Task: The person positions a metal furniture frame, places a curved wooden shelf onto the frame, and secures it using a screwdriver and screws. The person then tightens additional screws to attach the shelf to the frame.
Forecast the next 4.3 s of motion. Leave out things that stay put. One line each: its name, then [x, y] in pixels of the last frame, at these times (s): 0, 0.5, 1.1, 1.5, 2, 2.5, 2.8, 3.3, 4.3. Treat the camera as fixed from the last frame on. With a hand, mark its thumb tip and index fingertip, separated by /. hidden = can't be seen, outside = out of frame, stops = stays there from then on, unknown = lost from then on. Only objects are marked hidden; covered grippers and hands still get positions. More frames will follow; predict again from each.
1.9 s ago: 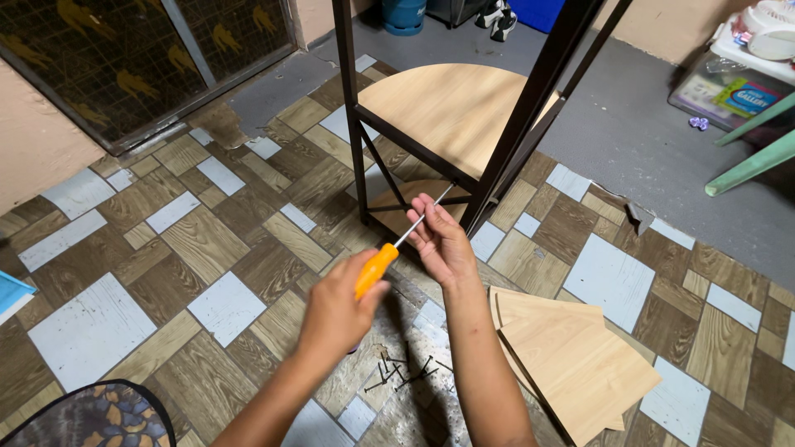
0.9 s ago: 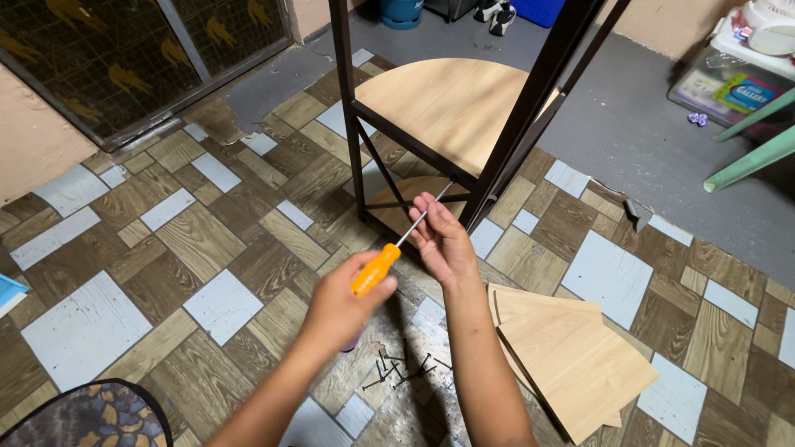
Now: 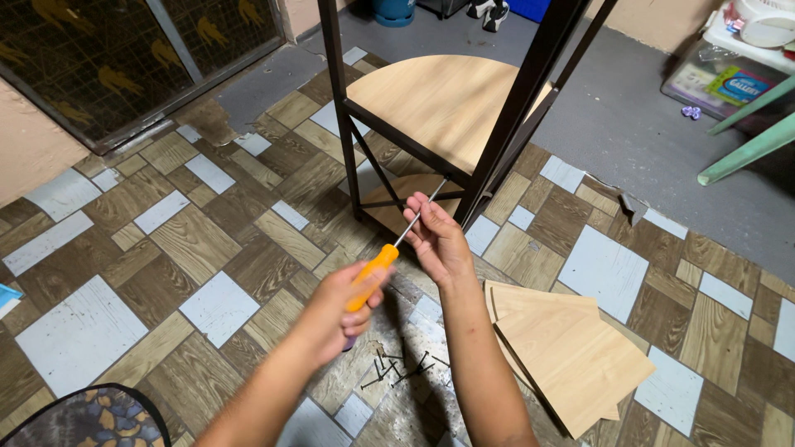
left hand: [374, 272]/[383, 265] [368, 266]/[388, 270] [368, 267]/[388, 271] [370, 268]/[388, 271] [378, 272]/[381, 265] [370, 262]/[375, 251] [372, 265]/[380, 259] [383, 279]/[378, 247] [383, 268]/[371, 237]
right hand: [428, 206]/[418, 194] [507, 161]/[505, 180] [498, 157]/[492, 172] [497, 154]/[491, 175] [452, 205]/[439, 206] [435, 203]/[427, 197] [434, 201]/[427, 196] [464, 183]/[452, 178] [445, 193]/[434, 190]

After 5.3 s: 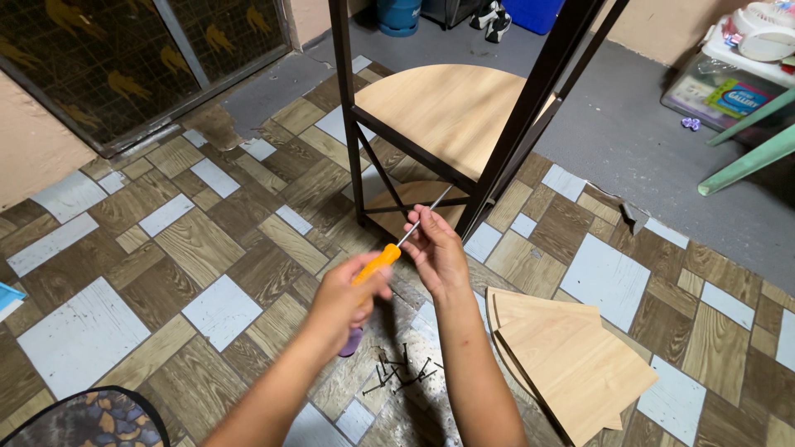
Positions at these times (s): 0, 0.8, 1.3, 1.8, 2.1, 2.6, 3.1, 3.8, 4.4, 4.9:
left hand: [378, 269]/[384, 256] [379, 269]/[383, 262] [378, 268]/[374, 257] [364, 261]/[389, 275] [380, 270]/[372, 253] [367, 261]/[391, 274] [384, 278]/[370, 250] [383, 280]/[368, 259] [386, 263]/[388, 260] [391, 272]/[376, 249]
right hand: [428, 212]/[417, 207] [432, 211]/[421, 204] [433, 210]/[420, 203] [434, 209]/[422, 201] [435, 209]/[422, 200] [437, 208]/[426, 199] stops

